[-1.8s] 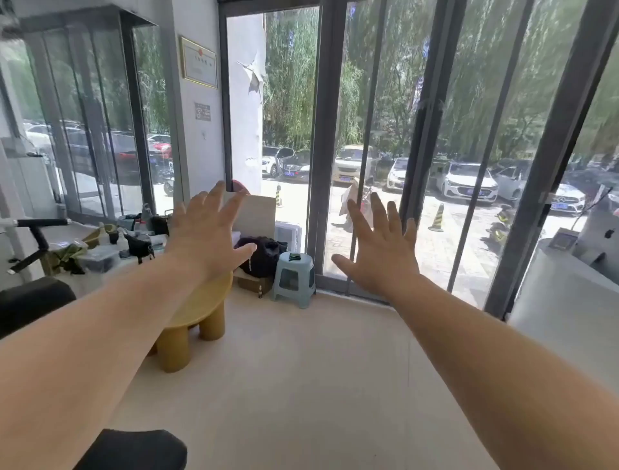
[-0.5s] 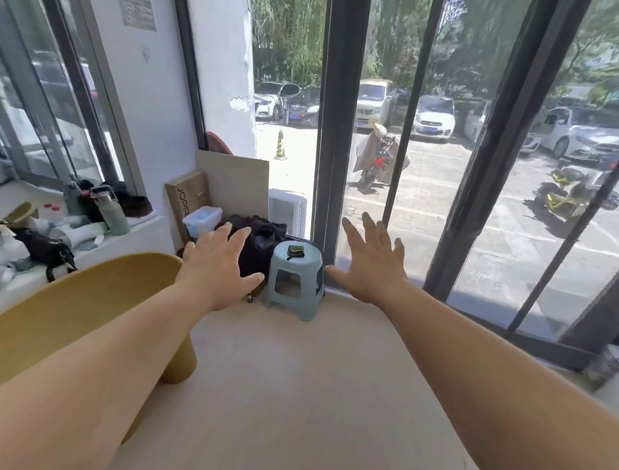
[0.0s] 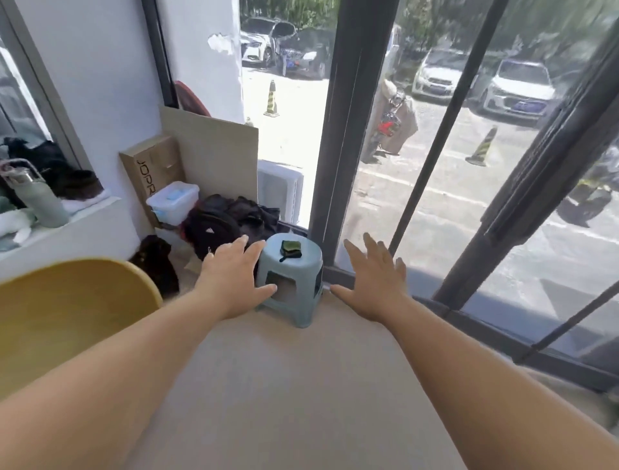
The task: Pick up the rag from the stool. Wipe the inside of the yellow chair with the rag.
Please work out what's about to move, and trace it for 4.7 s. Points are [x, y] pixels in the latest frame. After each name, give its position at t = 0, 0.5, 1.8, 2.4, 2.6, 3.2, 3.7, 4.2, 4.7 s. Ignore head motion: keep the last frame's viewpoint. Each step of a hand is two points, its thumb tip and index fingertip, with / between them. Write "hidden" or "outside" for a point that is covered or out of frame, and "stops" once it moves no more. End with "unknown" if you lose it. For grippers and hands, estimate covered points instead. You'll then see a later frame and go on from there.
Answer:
green rag with black trim: [291, 249] [291, 249] [289, 246] [290, 228] [286, 203] [268, 177] [208, 255] [71, 344] outside
left hand: [277, 282]/[261, 236] [296, 217]/[285, 195] [284, 246]/[281, 247] [289, 232]/[289, 231] [284, 207]/[284, 206] [264, 175]/[260, 167] [179, 267]/[175, 258] outside/[0, 387] outside
right hand: [331, 282]/[348, 236] [329, 221]/[335, 200] [296, 252]/[293, 247] [299, 237]/[299, 235] [299, 207]/[297, 205] [268, 183]/[261, 184] [217, 248]/[214, 252] [88, 308]/[85, 313] outside

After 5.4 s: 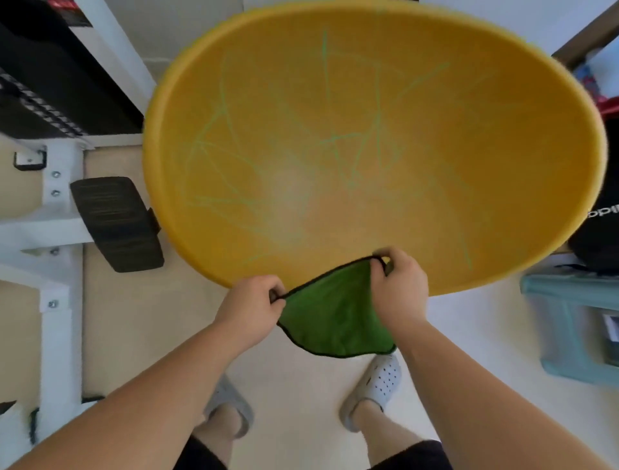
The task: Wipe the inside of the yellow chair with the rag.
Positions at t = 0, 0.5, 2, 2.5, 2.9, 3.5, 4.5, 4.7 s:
green rag with black trim: [339, 312] [333, 272] [296, 288] [409, 272] [374, 225] [360, 258] [355, 248] [316, 292]
left hand: [286, 303]/[285, 299] [249, 255]/[237, 248] [255, 268]/[243, 255] [278, 278]/[266, 262] [273, 282]/[262, 262] [249, 266]/[239, 261] [257, 277]/[253, 263] [253, 275]/[248, 261]
right hand: [377, 259]/[372, 255] [302, 252]/[315, 231] [263, 280]/[262, 250] [374, 245]/[407, 226] [335, 208]/[349, 181] [331, 251]/[334, 217] [314, 242]/[318, 215] [280, 293]/[271, 263]

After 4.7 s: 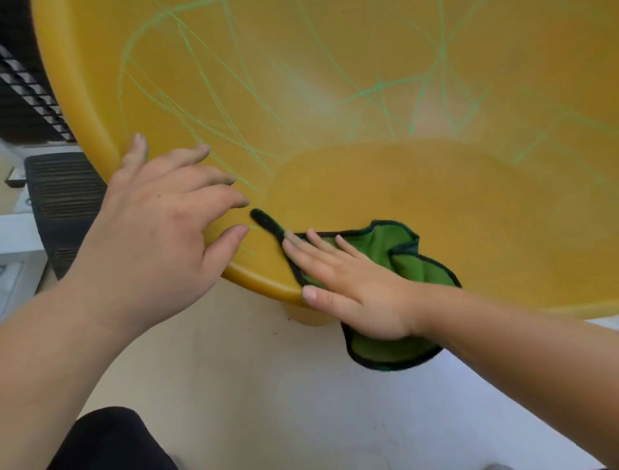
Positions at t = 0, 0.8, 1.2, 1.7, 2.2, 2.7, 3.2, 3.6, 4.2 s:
green rag with black trim: [379, 289] [323, 261] [329, 212] [375, 204] [386, 200] [343, 218] [356, 198] [303, 213] [317, 197]
left hand: [246, 228]/[239, 206] [190, 229]/[201, 207] [195, 231]/[158, 142] [203, 234]/[158, 123] [203, 230]/[181, 144] [223, 234]/[207, 160] [230, 228]/[209, 160] [241, 226]/[210, 165] [170, 68]/outside
right hand: [304, 288]/[288, 236] [254, 258]/[241, 211] [234, 177]/[257, 148] [306, 175]/[318, 151] [326, 179]/[331, 155] [290, 199]/[285, 165] [305, 185]/[300, 154] [235, 215]/[223, 173] [235, 200]/[222, 158]

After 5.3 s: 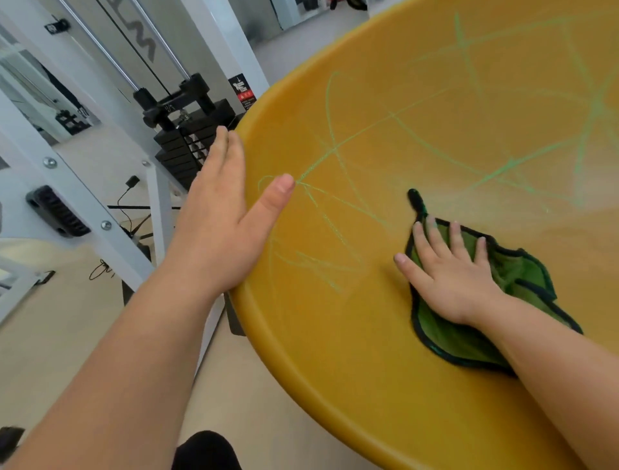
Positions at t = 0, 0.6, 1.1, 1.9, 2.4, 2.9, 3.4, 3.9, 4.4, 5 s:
green rag with black trim: [481, 296] [431, 280] [430, 279] [367, 287] [450, 261] [408, 220] [394, 184] [389, 129] [379, 138] [429, 230]
left hand: [287, 177]/[233, 124] [232, 171]/[235, 134] [210, 168]/[230, 138] [238, 184]/[232, 143] [249, 196]/[233, 137] [244, 116]/[246, 97] [249, 117]/[246, 98] [261, 127]/[248, 99] [241, 121]/[246, 103] [258, 143]/[239, 109]
right hand: [396, 251]/[413, 221] [358, 238]/[369, 206] [361, 241]/[376, 209] [289, 252]/[305, 214] [375, 213]/[391, 194] [347, 179]/[362, 154] [333, 154]/[356, 123] [324, 105]/[348, 71] [316, 119]/[333, 84] [352, 212]/[367, 185]

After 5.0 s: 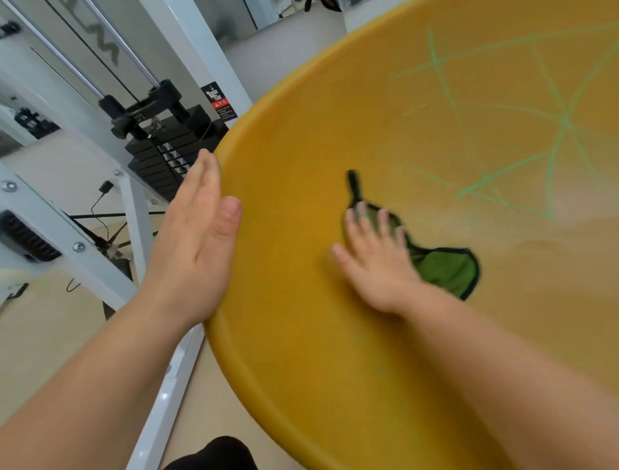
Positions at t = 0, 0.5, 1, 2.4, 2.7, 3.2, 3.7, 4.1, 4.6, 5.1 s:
green rag with black trim: [411, 254] [506, 278] [499, 294] [393, 375] [595, 296] [450, 268] [420, 294] [373, 373] [447, 404] outside
left hand: [231, 199]/[211, 147] [233, 257]/[201, 198] [296, 313]/[249, 233] [304, 290]/[283, 259] [315, 304]/[305, 278] [288, 317]/[278, 280] [283, 308]/[275, 307] [288, 311]/[270, 310] [332, 311]/[321, 304] [402, 337]/[400, 296]
right hand: [334, 242]/[349, 205] [417, 251]/[430, 223] [418, 273]/[426, 236] [325, 414]/[310, 351] [481, 272]/[496, 237] [381, 273]/[385, 230] [378, 317]/[362, 273] [319, 423]/[301, 357] [369, 435]/[361, 360] [497, 374]/[489, 316]

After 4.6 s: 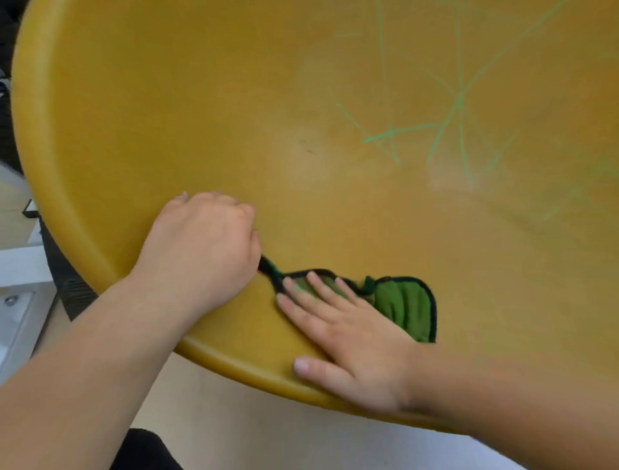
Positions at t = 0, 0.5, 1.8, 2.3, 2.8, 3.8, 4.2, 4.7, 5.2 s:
green rag with black trim: [366, 312] [476, 283] outside [603, 289] outside outside outside outside outside
left hand: [252, 237]/[234, 237] [325, 259]/[319, 225] [483, 285]/[460, 251] [474, 266]/[446, 228] [486, 264]/[448, 228] [525, 255]/[499, 213] [539, 251]/[510, 212] [541, 250]/[518, 209] [541, 250]/[520, 207]
right hand: [297, 357]/[281, 291] [399, 283]/[387, 243] outside [505, 300]/[491, 250] [519, 173]/[558, 136] [618, 315]/[580, 256] outside/[591, 258] [618, 235]/outside outside

